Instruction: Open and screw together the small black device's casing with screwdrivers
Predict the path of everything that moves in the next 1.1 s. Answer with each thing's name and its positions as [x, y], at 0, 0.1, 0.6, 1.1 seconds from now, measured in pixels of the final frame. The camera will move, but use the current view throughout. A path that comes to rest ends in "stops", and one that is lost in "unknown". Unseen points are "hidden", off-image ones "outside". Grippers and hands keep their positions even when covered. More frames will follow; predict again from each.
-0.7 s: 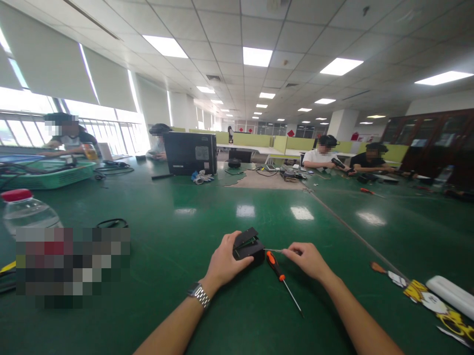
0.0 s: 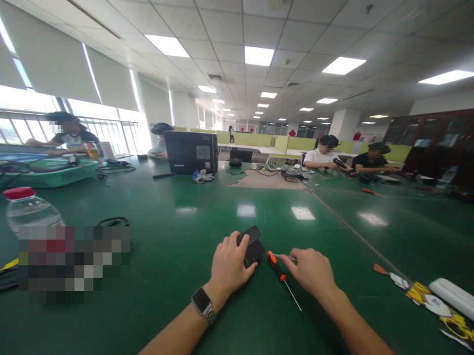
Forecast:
small black device: [252, 247] [254, 247] [249, 249] [254, 257]

